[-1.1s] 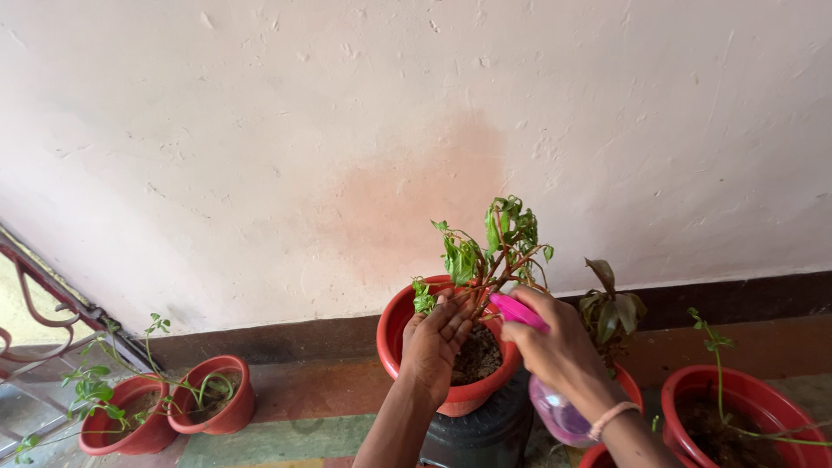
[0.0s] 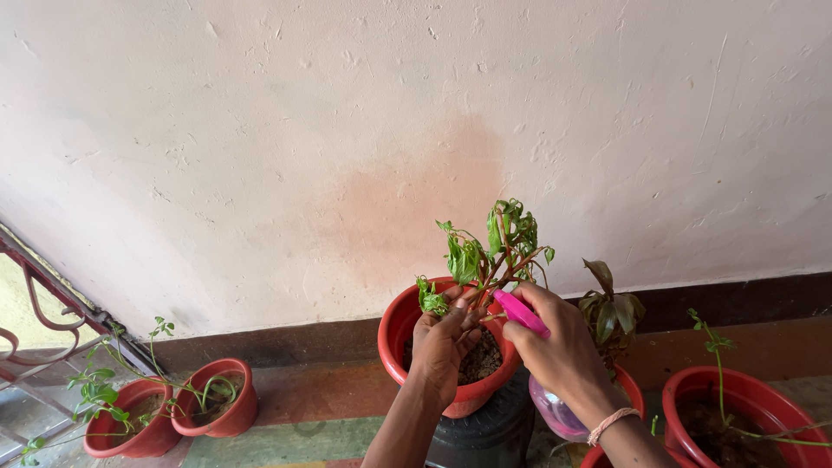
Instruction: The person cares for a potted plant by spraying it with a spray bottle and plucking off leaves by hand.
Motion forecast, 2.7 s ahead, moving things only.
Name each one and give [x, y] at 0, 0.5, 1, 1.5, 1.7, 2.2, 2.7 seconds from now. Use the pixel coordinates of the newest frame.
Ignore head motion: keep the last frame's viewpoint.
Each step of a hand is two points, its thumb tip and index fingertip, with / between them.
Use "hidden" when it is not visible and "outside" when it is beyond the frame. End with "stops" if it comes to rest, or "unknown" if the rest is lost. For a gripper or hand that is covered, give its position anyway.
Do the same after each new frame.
pink spray bottle: [550, 378] [545, 383] [539, 382] [539, 387] [532, 382] [562, 380] [577, 384]
left hand: [457, 300]/[458, 291] [460, 304]/[455, 289] [459, 301]/[455, 294] [454, 300]/[459, 302] [450, 305]/[457, 300] [462, 300]/[463, 304] [456, 299]/[487, 303]
right hand: [510, 322]/[512, 309] [501, 332]/[504, 322] [497, 336]/[503, 328] [488, 340]/[499, 334] [488, 338]/[489, 322] [517, 317]/[528, 297] [530, 320]/[541, 296]

